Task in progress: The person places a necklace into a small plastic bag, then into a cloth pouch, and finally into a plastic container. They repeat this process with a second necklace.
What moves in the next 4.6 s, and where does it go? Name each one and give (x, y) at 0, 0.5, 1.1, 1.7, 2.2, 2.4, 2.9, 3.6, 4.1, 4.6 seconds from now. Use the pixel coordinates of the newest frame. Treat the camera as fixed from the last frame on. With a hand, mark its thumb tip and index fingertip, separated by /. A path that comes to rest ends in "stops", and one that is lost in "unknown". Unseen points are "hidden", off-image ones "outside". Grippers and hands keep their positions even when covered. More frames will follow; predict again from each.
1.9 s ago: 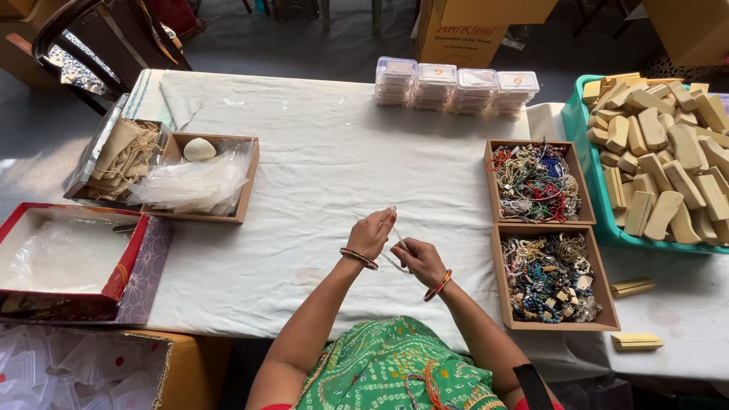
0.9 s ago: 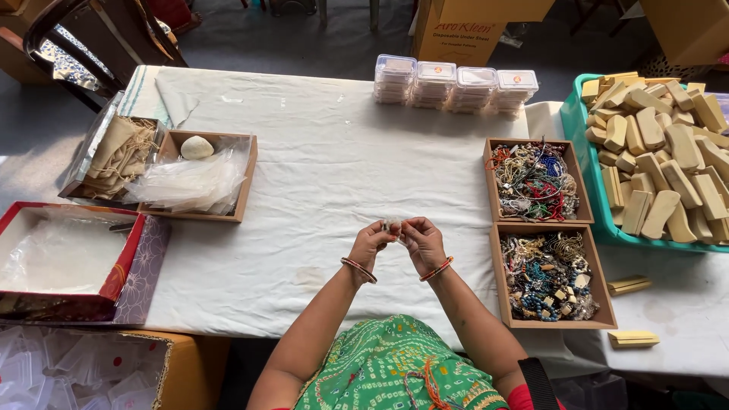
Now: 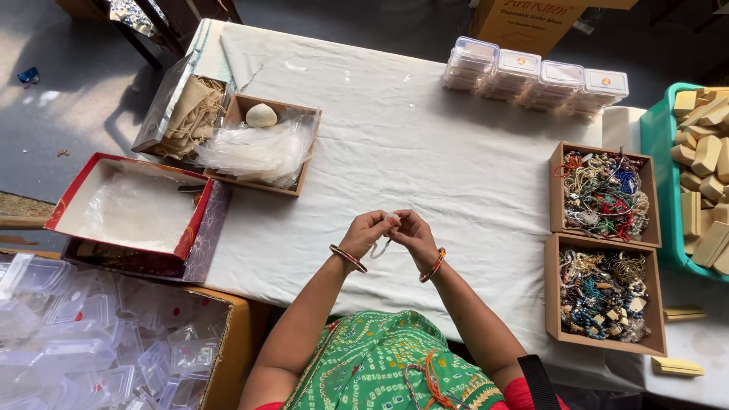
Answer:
white cord necklace: (385, 236) (349, 212) (337, 192) (332, 198) (349, 195) (358, 200) (366, 201) (415, 251) (439, 268) (435, 262)
small clear plastic bag: hidden hidden hidden hidden hidden hidden (330, 164) (409, 225) (420, 226) (422, 219)
left hand: (391, 219)/(395, 227) (349, 219)/(348, 217) (339, 200)/(343, 192) (341, 208)/(344, 208) (311, 152)/(307, 142) (269, 136)/(260, 119) (314, 151)/(323, 150) (424, 227)/(419, 208) (404, 237)/(408, 233) (414, 235)/(415, 232)
right hand: (389, 234)/(389, 214) (356, 213)/(357, 204) (342, 212)/(346, 206) (335, 204)/(331, 185) (354, 199)/(353, 186) (362, 203)/(363, 191) (373, 205)/(376, 188) (414, 250)/(416, 227) (438, 266)/(434, 253) (435, 261)/(427, 240)

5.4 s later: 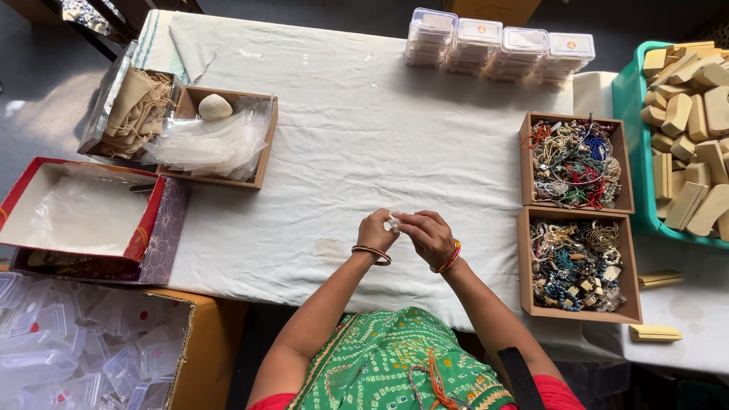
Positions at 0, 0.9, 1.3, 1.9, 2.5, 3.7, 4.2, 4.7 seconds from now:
white cord necklace: (392, 223) (398, 233) (405, 235) (418, 238) (399, 233) (316, 215) (310, 219) (326, 220)
small clear plastic bag: (391, 221) (398, 233) (404, 231) (414, 227) (399, 224) (316, 215) (310, 219) (326, 220)
left hand: (399, 227)/(401, 217) (400, 237)/(404, 226) (399, 233)/(404, 223) (414, 235)/(410, 224) (401, 223)/(400, 214) (111, 188)/(99, 185) (149, 111)/(140, 93) (146, 113)/(137, 99)
right hand: (405, 226)/(400, 223) (405, 237)/(404, 233) (403, 246)/(400, 232) (415, 226)/(422, 210) (409, 218)/(406, 214) (320, 216)/(325, 210) (313, 222)/(318, 215) (330, 222)/(335, 216)

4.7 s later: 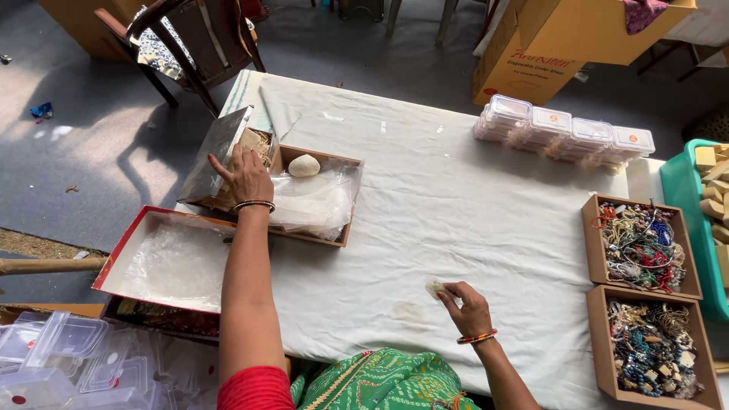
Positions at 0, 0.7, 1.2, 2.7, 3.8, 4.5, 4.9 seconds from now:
white cord necklace: (435, 289) (471, 300) hidden hidden hidden hidden hidden
small clear plastic bag: (435, 289) (471, 300) hidden hidden hidden hidden hidden
beige cloth drawstring pouch: hidden (435, 252) (462, 265) (470, 281) (485, 277) (471, 274) (479, 278)
left hand: (257, 170)/(249, 156) (432, 277)/(430, 245) (461, 287)/(462, 287) (481, 323)/(498, 311) (476, 304)/(475, 301) (467, 302)/(468, 298) (472, 291)/(472, 286)
right hand: (440, 292)/(444, 286) (478, 305)/(482, 297) (472, 320)/(476, 314) (481, 305)/(480, 306) (484, 324)/(486, 303) (476, 304)/(471, 299) (497, 296)/(500, 289)

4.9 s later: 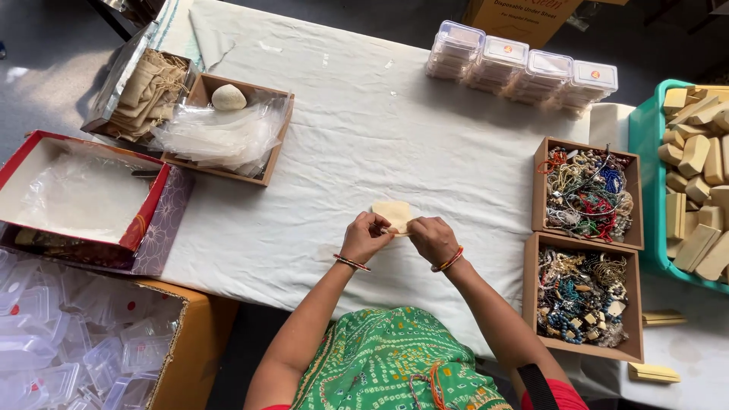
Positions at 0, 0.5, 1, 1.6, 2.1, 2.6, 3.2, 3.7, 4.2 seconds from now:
beige cloth drawstring pouch: (393, 216) (416, 221) (412, 217) (422, 233) (422, 226) (422, 231) (418, 235) (395, 240) (350, 220)
left hand: (386, 230)/(386, 225) (413, 230)/(414, 223) (412, 225)/(413, 214) (413, 233)/(418, 225) (417, 224)/(422, 214) (412, 238)/(417, 226) (407, 236)/(410, 227) (209, 245)/(189, 237) (141, 355)/(121, 346)
right hand: (409, 235)/(410, 227) (425, 227)/(423, 208) (422, 228)/(417, 219) (427, 228)/(424, 220) (434, 226)/(431, 222) (429, 238)/(424, 230) (420, 247)/(419, 234) (404, 240)/(402, 229) (356, 219)/(358, 209)

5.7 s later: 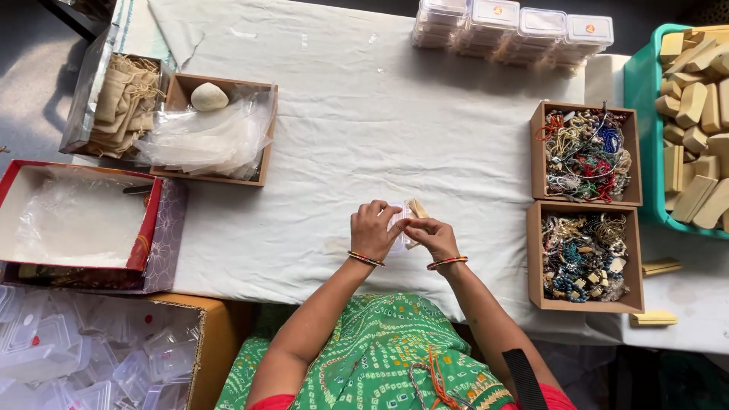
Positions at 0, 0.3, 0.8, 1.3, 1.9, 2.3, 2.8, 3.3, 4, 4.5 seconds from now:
beige cloth drawstring pouch: (418, 212) (439, 226) (452, 256) (470, 223) (423, 240) (426, 245) (428, 250) stops
clear plastic lidded container: (400, 225) (417, 228) (449, 243) (421, 239) (428, 241) (428, 241) (428, 241) (428, 241) (432, 247) (431, 253)
left hand: (408, 223)/(398, 210) (421, 243)/(420, 221) (436, 239)/(442, 228) (414, 205)/(412, 204) (421, 248)/(412, 233) (422, 260)/(426, 232) (419, 264)/(424, 245) (415, 258)/(416, 249) (417, 258)/(424, 244) (414, 285)/(423, 280)
right hand: (411, 230)/(408, 222) (423, 237)/(429, 228) (449, 237)/(444, 231) (474, 236)/(490, 214) (429, 241)/(420, 228) (432, 245)/(431, 237) (435, 265)/(432, 244) (436, 258)/(435, 248) (442, 253)/(444, 242) (430, 277)/(432, 263)

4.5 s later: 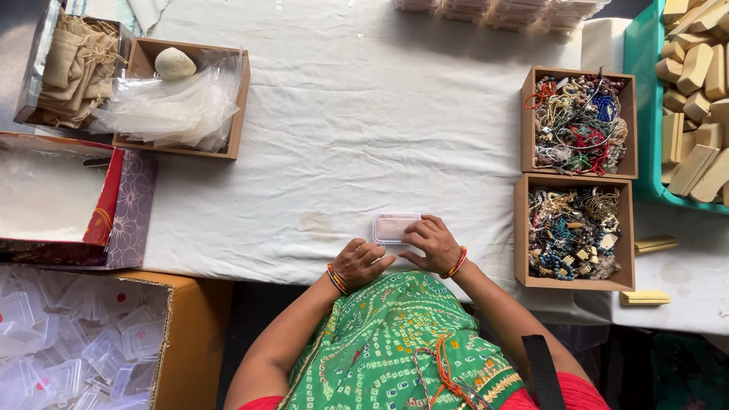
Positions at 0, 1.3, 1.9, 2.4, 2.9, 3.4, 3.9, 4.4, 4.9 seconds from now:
clear plastic lidded container: (400, 229) (461, 109) outside outside outside stops
thin cord necklace with pale pendant: hidden hidden hidden hidden hidden (496, 175) (422, 192) (411, 200) (407, 205)
left hand: (385, 263)/(394, 257) (405, 199)/(403, 156) (409, 194)/(406, 154) (411, 194)/(409, 154) (412, 195)/(410, 155) (455, 184)/(453, 160) (413, 184)/(413, 180) (419, 195)/(419, 192) (406, 191)/(406, 193)
right hand: (402, 255)/(404, 240) (470, 131)/(475, 114) outside outside (565, 121)/(571, 112) (506, 158)/(503, 151) (454, 190)/(453, 186) (426, 206)/(424, 184) (420, 188)/(420, 188)

